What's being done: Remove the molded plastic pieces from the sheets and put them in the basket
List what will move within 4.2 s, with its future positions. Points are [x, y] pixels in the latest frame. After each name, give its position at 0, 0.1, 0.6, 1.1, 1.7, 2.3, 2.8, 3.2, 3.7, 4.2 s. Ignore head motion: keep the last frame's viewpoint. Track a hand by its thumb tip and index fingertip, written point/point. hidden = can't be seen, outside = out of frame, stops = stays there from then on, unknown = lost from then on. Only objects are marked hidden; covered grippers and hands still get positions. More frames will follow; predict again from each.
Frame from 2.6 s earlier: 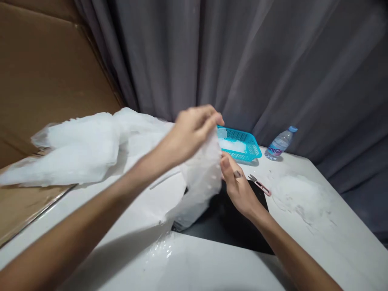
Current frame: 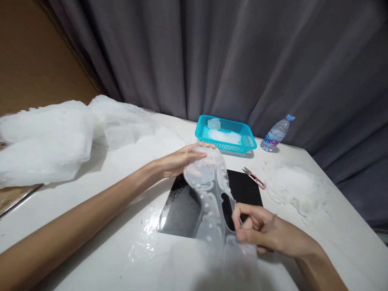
translucent molded plastic sheet: [212, 212] [208, 214] [207, 226] [209, 225] [211, 224] [211, 224] [211, 224] [211, 224] [207, 221] [209, 224]
slim white craft knife: [240, 222] [240, 226] [249, 251] [264, 190] [254, 195] [250, 197] [251, 200] [245, 209] [271, 181] [243, 188]
translucent square plastic piece: hidden hidden [226, 178] [226, 178] [226, 178] [226, 178] [226, 178] [226, 178] [234, 162] [217, 188]
left hand: [209, 156]/[214, 150] [210, 157]/[216, 152] [222, 187]/[223, 174] [223, 204]/[226, 193] [222, 198]/[226, 188] [221, 199]/[224, 194] [220, 200]/[223, 193] [220, 201]/[223, 193] [219, 186]/[220, 186] [220, 184]/[216, 189]
right hand: [234, 236]/[239, 233] [234, 239]/[238, 234] [238, 253]/[246, 255] [254, 177]/[241, 187] [233, 191]/[232, 192] [230, 192]/[228, 194] [232, 194]/[229, 195] [229, 197]/[221, 188] [245, 167]/[237, 164] [234, 174]/[226, 174]

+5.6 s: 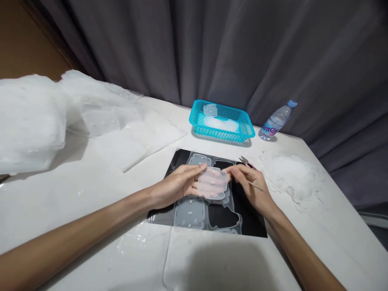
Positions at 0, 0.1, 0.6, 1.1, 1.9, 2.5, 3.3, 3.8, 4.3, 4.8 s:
slim white craft knife: [252, 184] [252, 181] [246, 185] [249, 176] [226, 183] [221, 186] [220, 190] [224, 189] [227, 189] [240, 192]
translucent square plastic piece: [212, 183] [212, 184] [211, 184] [215, 171] hidden hidden hidden hidden hidden hidden
translucent square plastic piece: [199, 160] [199, 160] [199, 160] [199, 160] [199, 160] [199, 160] [199, 160] [199, 160] [196, 164] [188, 177]
left hand: [209, 164]/[221, 178] [206, 161]/[221, 176] [201, 154]/[222, 174] [202, 158]/[212, 167] [196, 189]/[201, 171] [200, 191]/[201, 171] [201, 190]/[202, 172] [199, 187]/[200, 170] [196, 194]/[196, 191] [200, 162]/[204, 171]
right hand: [231, 168]/[225, 176] [236, 163]/[228, 173] [227, 174]/[223, 178] [228, 161]/[225, 160] [202, 180]/[202, 177] [203, 182]/[202, 186] [202, 183]/[199, 186] [206, 183]/[204, 186] [212, 162]/[205, 162] [210, 182]/[199, 177]

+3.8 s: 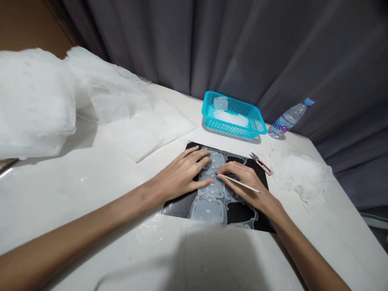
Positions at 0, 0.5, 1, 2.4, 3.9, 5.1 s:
translucent molded plastic sheet: [221, 210] [220, 209] [221, 211] [221, 210] [221, 210] [219, 202]
slim white craft knife: [239, 183] [240, 183] [264, 187] [260, 176] [257, 167] [274, 190]
translucent square plastic piece: [214, 161] [212, 156] [211, 168] [215, 180] [218, 173] hidden
left hand: [213, 180]/[212, 163] [210, 186]/[208, 183] [217, 154]/[217, 164] [221, 169]/[216, 173] [218, 167]/[224, 163] [222, 195]/[232, 176]
right hand: [221, 176]/[218, 179] [226, 156]/[218, 155] [232, 175]/[219, 170] [231, 166]/[227, 168] [230, 162]/[229, 166] [247, 182]/[246, 182]

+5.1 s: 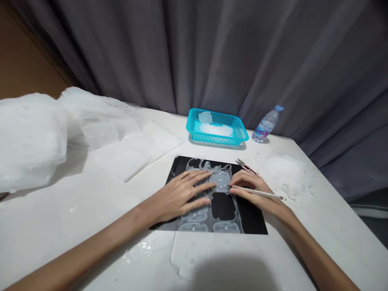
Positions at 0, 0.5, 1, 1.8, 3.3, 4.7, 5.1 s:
slim white craft knife: [257, 192] [255, 193] [255, 195] [253, 202] [252, 199] [255, 203] [249, 205]
left hand: [209, 204]/[219, 185] [219, 214]/[221, 192] [219, 210]/[223, 191] [223, 214]/[223, 192] [222, 211]/[225, 191] stops
right hand: [231, 188]/[232, 189] [232, 192]/[231, 192] [232, 193]/[229, 194] [232, 193]/[230, 196] [232, 193]/[230, 195] [234, 195]/[231, 196] [230, 192]/[224, 186]

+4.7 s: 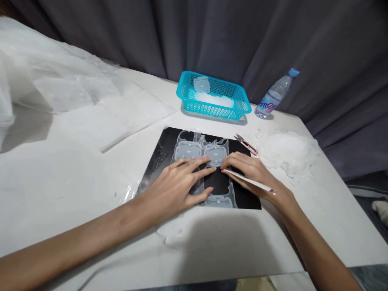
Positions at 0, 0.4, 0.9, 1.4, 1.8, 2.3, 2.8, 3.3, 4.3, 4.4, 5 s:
translucent molded plastic sheet: [200, 190] [200, 190] [200, 193] [197, 193] [198, 190] [192, 195] stops
slim white craft knife: [247, 180] [241, 182] [236, 187] [236, 187] [280, 143] [244, 188] [223, 174] [220, 166] [241, 177] stops
translucent square plastic piece: [215, 155] [215, 155] [207, 157] [205, 159] [240, 135] [199, 162] [201, 170] [205, 169] [201, 168] [201, 167] [202, 164]
left hand: [212, 189]/[216, 167] [211, 188]/[217, 168] [209, 166]/[205, 179] [205, 168]/[204, 176] [200, 172]/[197, 179] [205, 155]/[204, 165] [207, 159]/[203, 166] [204, 183]/[210, 182] [197, 155]/[209, 160] [197, 154]/[209, 157] [195, 150]/[208, 153]
right hand: [225, 172]/[222, 173] [221, 169]/[215, 162] [214, 171]/[208, 167] [211, 171]/[206, 171] [251, 130]/[249, 136] [215, 174]/[203, 168] [210, 160]/[207, 162] [217, 153]/[217, 159] [219, 160]/[217, 163] [220, 160]/[218, 162] [218, 165]/[218, 172]

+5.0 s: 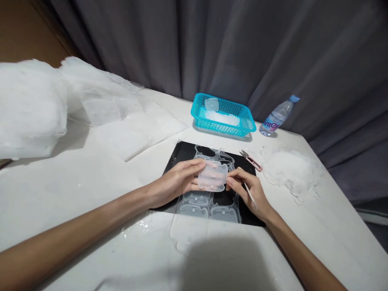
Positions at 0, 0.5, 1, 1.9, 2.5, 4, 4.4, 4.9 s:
slim white craft knife: [249, 193] [249, 196] [243, 197] [247, 115] [237, 182] [226, 179] [221, 185] [223, 183]
translucent square plastic piece: [213, 176] [213, 176] [214, 180] [226, 111] hidden hidden hidden hidden
left hand: [208, 164]/[219, 166] [207, 164]/[219, 164] [203, 157]/[222, 168] [196, 178]/[197, 170] [189, 191]/[203, 181] [194, 186]/[203, 181] stops
right hand: [227, 178]/[226, 184] [228, 178]/[227, 184] [226, 175]/[225, 168] [247, 104]/[239, 115] [211, 172]/[212, 177] [206, 175]/[203, 178] stops

